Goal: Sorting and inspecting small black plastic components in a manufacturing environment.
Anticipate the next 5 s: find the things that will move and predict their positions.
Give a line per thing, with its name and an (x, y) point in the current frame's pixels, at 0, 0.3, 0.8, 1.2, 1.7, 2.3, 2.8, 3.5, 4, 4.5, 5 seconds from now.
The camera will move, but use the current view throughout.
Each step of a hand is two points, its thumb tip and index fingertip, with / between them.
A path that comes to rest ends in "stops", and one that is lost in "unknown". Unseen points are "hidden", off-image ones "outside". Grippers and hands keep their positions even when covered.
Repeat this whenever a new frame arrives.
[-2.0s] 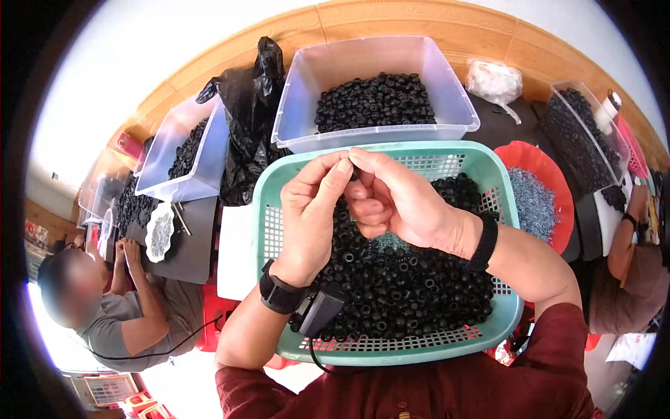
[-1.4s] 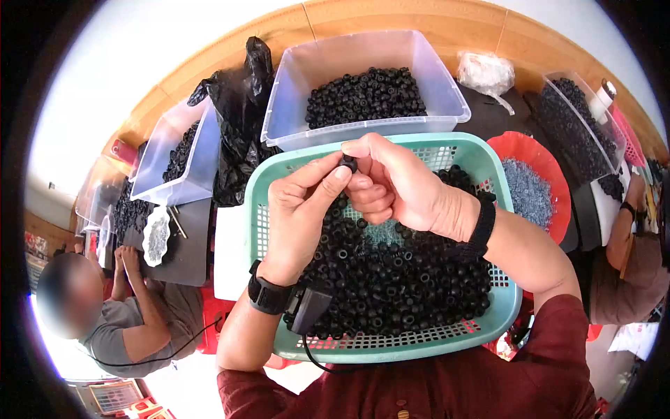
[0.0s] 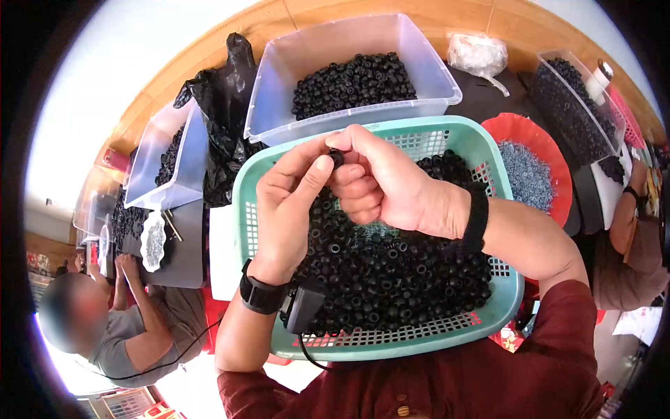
small black plastic wheel: (335, 158) (327, 160) (325, 158) (302, 144) (317, 137) (319, 151) (317, 151) (292, 145) (325, 130) hidden hidden
left hand: (329, 165)/(331, 138) (326, 172)/(314, 125) (322, 170)/(311, 130) (296, 153)/(299, 128) (304, 156)/(321, 142) (324, 160)/(323, 133) (322, 158)/(322, 138) (273, 152)/(307, 131) (291, 145)/(330, 138) (296, 153)/(312, 147) (319, 158)/(329, 152)
right hand: (333, 136)/(373, 168) (327, 131)/(374, 165) (327, 128)/(371, 171) (322, 153)/(332, 152) (324, 147)/(323, 129) (327, 138)/(327, 160) (327, 144)/(322, 159) (330, 127)/(331, 138) (336, 135)/(333, 117) (357, 199)/(356, 191) (341, 176)/(342, 163)

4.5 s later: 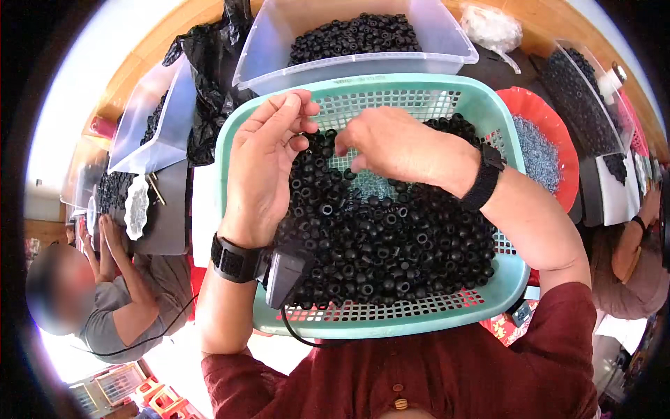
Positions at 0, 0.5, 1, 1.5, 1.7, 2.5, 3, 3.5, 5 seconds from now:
small black plastic wheel: hidden (328, 115) (294, 102) (297, 99) (300, 99) (311, 102) (305, 101) (308, 105) (316, 102)
left hand: (289, 99)/(308, 95) (315, 107)/(327, 103) (281, 95)/(300, 90) (282, 93)/(302, 86) unknown
right hand: (355, 158)/(353, 148) (339, 129)/(340, 114) (351, 141)/(346, 140) (360, 142)/(355, 145) (359, 141)/(362, 143) (354, 141)/(352, 140) (350, 146)/(349, 144) (338, 101)/(346, 95) (329, 107)/(291, 77)

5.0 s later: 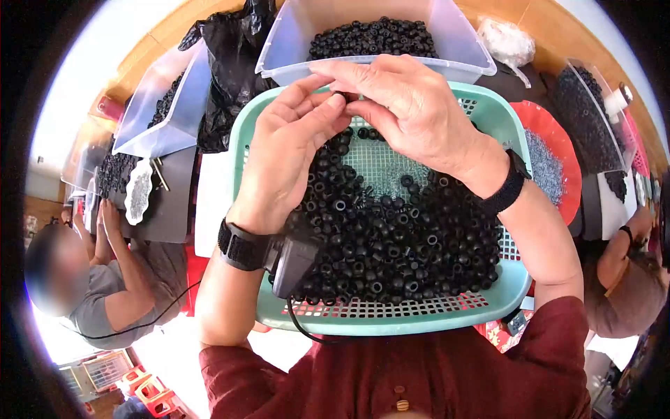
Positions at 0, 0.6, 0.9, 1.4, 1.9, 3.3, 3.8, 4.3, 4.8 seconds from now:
small black plastic wheel: (341, 97) (326, 82) (319, 85) (338, 95) (341, 100) hidden (347, 101) (341, 105) (348, 99)
small black plastic insert: hidden hidden hidden (363, 75) (349, 92) (354, 85) hidden hidden hidden
left hand: (336, 100)/(329, 75) (309, 82)/(324, 68) (304, 86)/(320, 69) (326, 101)/(334, 81) (335, 106)/(337, 80) unknown
right hand: (354, 104)/(323, 69) (367, 180)/(365, 176) (356, 175)/(359, 168) (376, 77)/(363, 64) (364, 94)/(352, 80) (378, 92)/(366, 76) (378, 102)/(363, 84) (357, 122)/(349, 96) (352, 118)/(344, 85)

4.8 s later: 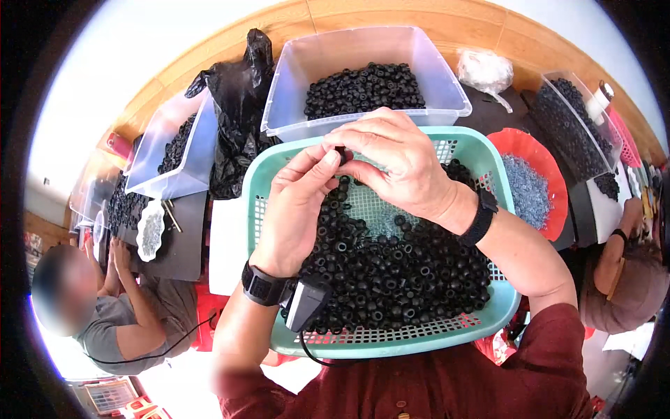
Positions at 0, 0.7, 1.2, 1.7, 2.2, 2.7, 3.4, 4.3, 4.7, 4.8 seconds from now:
small black plastic wheel: (341, 155) (343, 151) (370, 124) (411, 88) hidden hidden hidden hidden hidden hidden
left hand: (327, 160)/(335, 144) (332, 158)/(345, 146) (330, 158)/(347, 145) (303, 138)/(328, 136) (357, 172)/(364, 168) (341, 167)/(348, 164) (339, 164)/(349, 161) (321, 151)/(333, 147) stops
right hand: (346, 171)/(337, 145) (346, 168)/(342, 138) (344, 170)/(336, 140) (385, 105)/(397, 69) (373, 105)/(388, 71) (356, 208)/(362, 200) (370, 223)/(359, 216) (374, 185)/(375, 185) (370, 182)/(372, 183) (370, 176)/(372, 177)

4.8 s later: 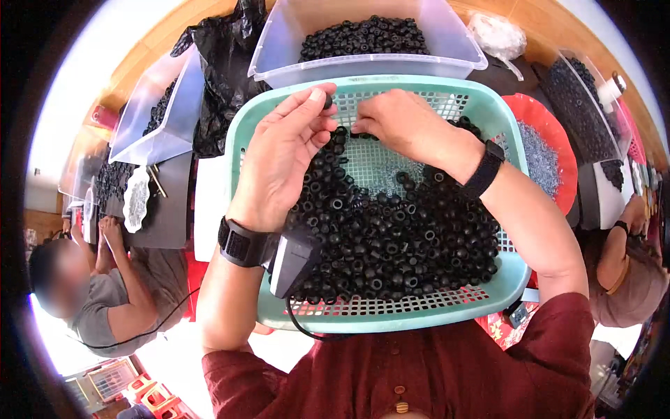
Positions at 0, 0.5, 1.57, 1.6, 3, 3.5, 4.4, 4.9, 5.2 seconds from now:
small black plastic wheel: (326, 101) (327, 101) (335, 109) (334, 109) (321, 82) (331, 103) (338, 97) (344, 99) (348, 101)
small black plastic insert: hidden hidden hidden hidden hidden (331, 79) (349, 81) (355, 89) (357, 91)
left hand: (316, 93)/(333, 89) (316, 93)/(335, 90) (331, 116)/(333, 86) (330, 116)/(332, 85) (302, 82)/(321, 65) (310, 91)/(331, 84) (333, 103)/(333, 67) (346, 106)/(336, 63) (350, 110)/(338, 65)
right hand: (371, 130)/(373, 131) (385, 135)/(386, 137) (364, 83)/(358, 75) (363, 84)/(357, 76) (349, 163)/(355, 154) (349, 88)/(351, 72) (360, 83)/(356, 75) (367, 91)/(365, 85) (366, 93)/(365, 86)

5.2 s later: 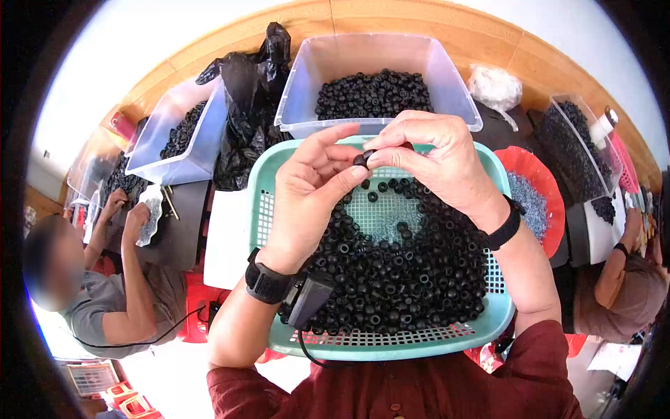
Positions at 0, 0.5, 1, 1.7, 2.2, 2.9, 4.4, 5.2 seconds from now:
left hand: (363, 170)/(354, 127) (362, 168)/(355, 132) (359, 167)/(352, 132) (350, 162)/(350, 138) (353, 156)/(363, 148) (350, 156)/(365, 147) (341, 154)/(361, 150) (341, 149)/(363, 149)
right hand: (377, 156)/(376, 149) (375, 158)/(370, 146) (377, 160)/(370, 148) (367, 166)/(362, 139) (365, 163)/(363, 138) (365, 166)/(360, 140) (366, 170)/(364, 137) (361, 173)/(359, 138)

